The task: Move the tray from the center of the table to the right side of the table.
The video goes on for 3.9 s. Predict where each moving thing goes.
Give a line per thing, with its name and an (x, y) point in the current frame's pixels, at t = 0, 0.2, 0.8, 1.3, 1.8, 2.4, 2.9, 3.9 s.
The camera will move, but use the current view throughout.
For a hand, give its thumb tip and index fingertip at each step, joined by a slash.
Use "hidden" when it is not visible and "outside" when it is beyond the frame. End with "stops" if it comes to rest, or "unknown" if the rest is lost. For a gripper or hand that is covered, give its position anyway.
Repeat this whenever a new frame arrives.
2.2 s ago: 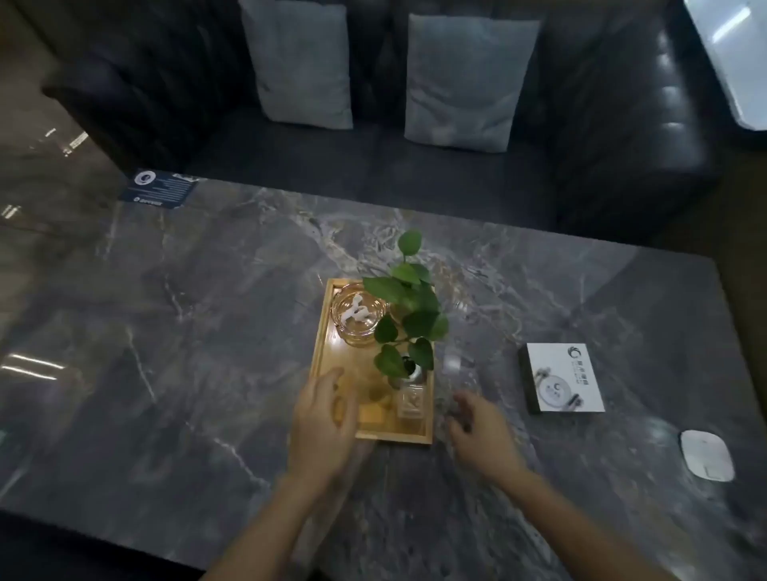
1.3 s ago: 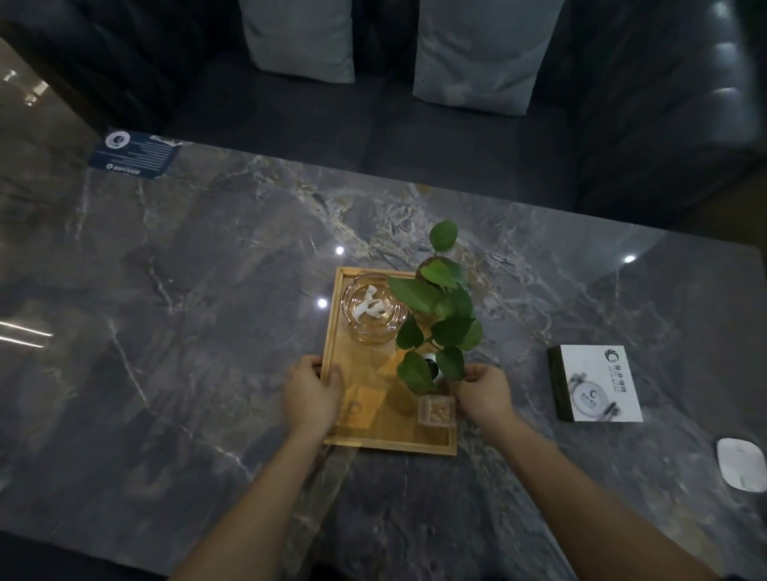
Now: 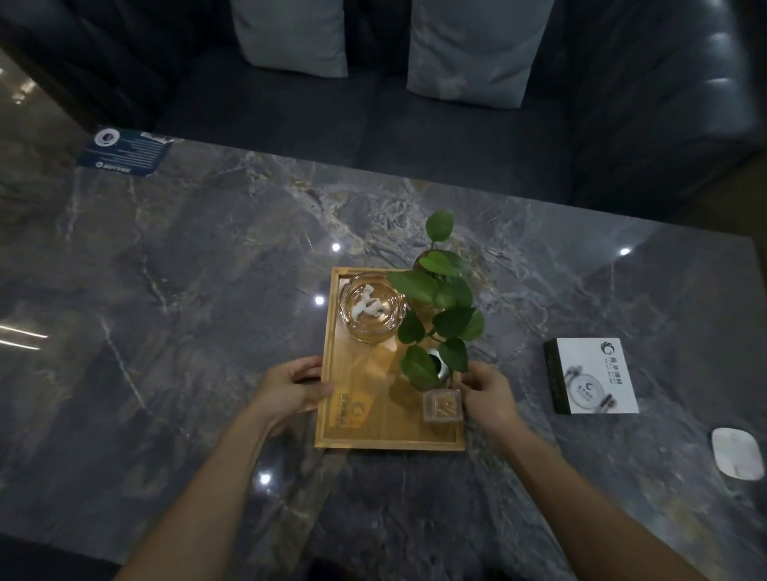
wooden tray with plant and ashtray: (392, 359) (392, 360) (393, 363) (398, 355) (418, 344) (461, 363) (586, 379) outside
left hand: (332, 392)/(329, 362) (334, 403)/(325, 355) (334, 406)/(330, 357) (338, 399)/(334, 348) (343, 387)/(343, 328) (377, 395)/(379, 334) (482, 406)/(487, 341) (661, 402)/(656, 342)
right hand: (452, 382)/(444, 368) (451, 397)/(443, 358) (452, 402)/(446, 362) (459, 394)/(452, 359) (484, 388)/(478, 348) (528, 408)/(524, 358) (641, 421)/(641, 377) outside

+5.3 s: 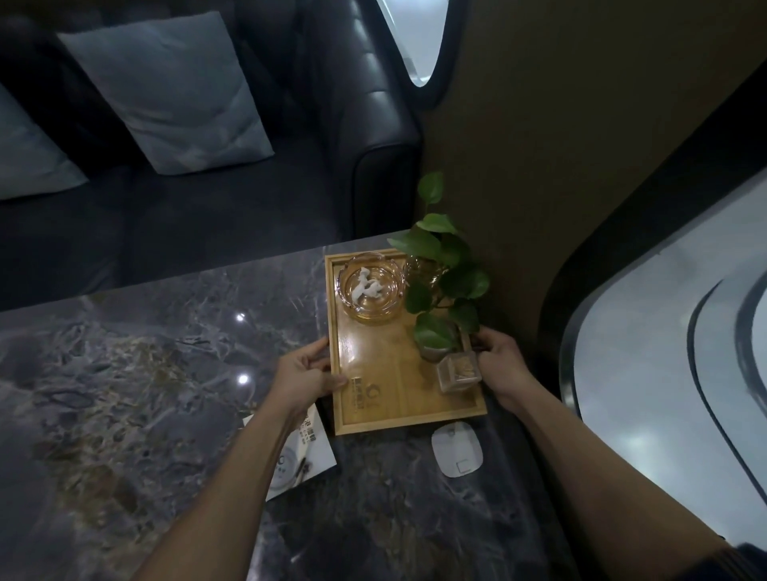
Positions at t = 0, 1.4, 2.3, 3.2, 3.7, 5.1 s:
wooden tray with plant and ashtray: (400, 339) (401, 333) (403, 335) (404, 336) (404, 336) (428, 341)
left hand: (344, 387)/(342, 338) (347, 374)/(348, 336) (352, 370)/(346, 337) (345, 368)/(358, 346) (349, 368)/(358, 353) (377, 384)/(389, 370)
right hand: (456, 357)/(451, 327) (447, 348)/(451, 325) (480, 381)/(472, 360) (474, 384)/(466, 355) (435, 428)/(427, 411) (426, 419)/(419, 415)

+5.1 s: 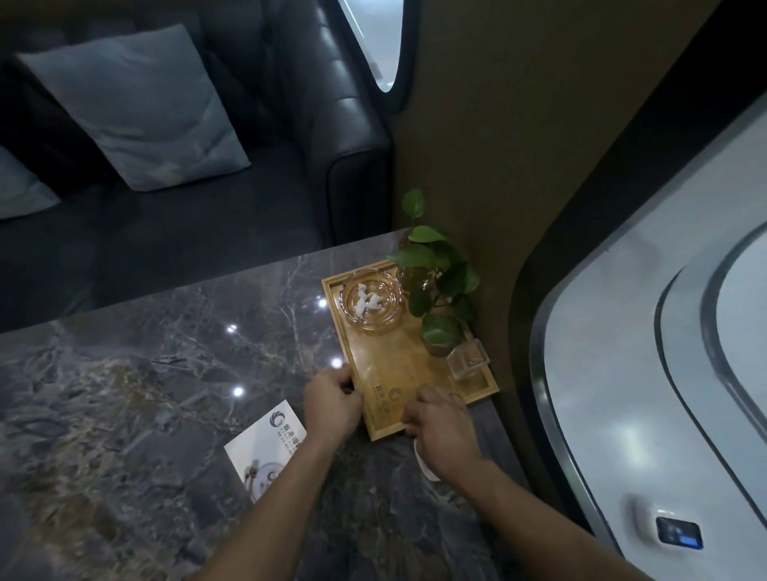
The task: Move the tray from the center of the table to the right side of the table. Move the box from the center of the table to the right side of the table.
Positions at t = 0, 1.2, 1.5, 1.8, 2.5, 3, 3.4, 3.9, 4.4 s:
small white printed box: (273, 454) (273, 454) (273, 454) (273, 454) (273, 454) (278, 457) (290, 477) (363, 510) (450, 540)
left hand: (357, 391)/(368, 377) (367, 417)/(382, 395) (369, 467)/(364, 428) (343, 526)/(317, 467) (277, 531)/(225, 464) (281, 513)/(236, 434) (298, 530)/(261, 463) outside/(310, 483) outside/(411, 501)
right hand: (408, 424)/(401, 421) (416, 439)/(406, 423) (415, 459)/(411, 426) (390, 500)/(390, 445) (323, 510)/(313, 459) (323, 497)/(310, 450) (339, 520)/(327, 468) (416, 574)/(403, 517) outside/(473, 554)

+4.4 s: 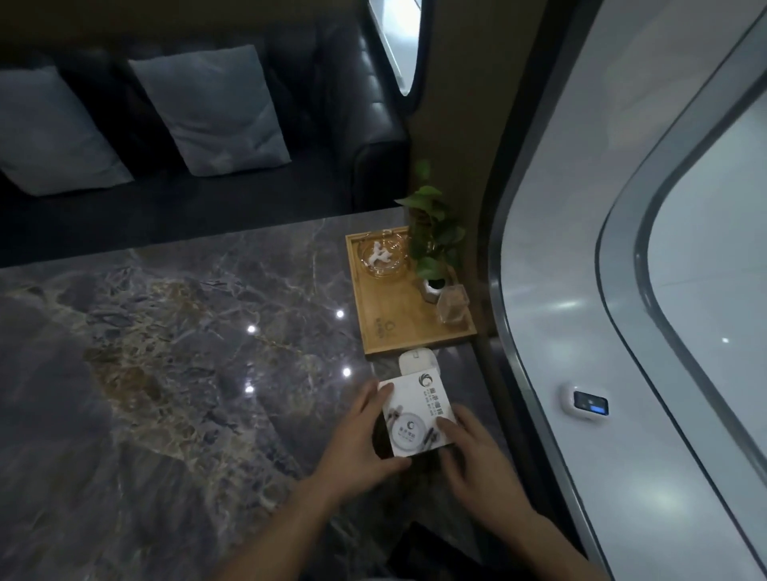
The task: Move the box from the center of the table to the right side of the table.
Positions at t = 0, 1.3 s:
small white printed box: (417, 413) (478, 408)
left hand: (411, 460)/(390, 380) (475, 447)/(456, 374)
right hand: (443, 449)/(433, 419) (467, 448)/(465, 413)

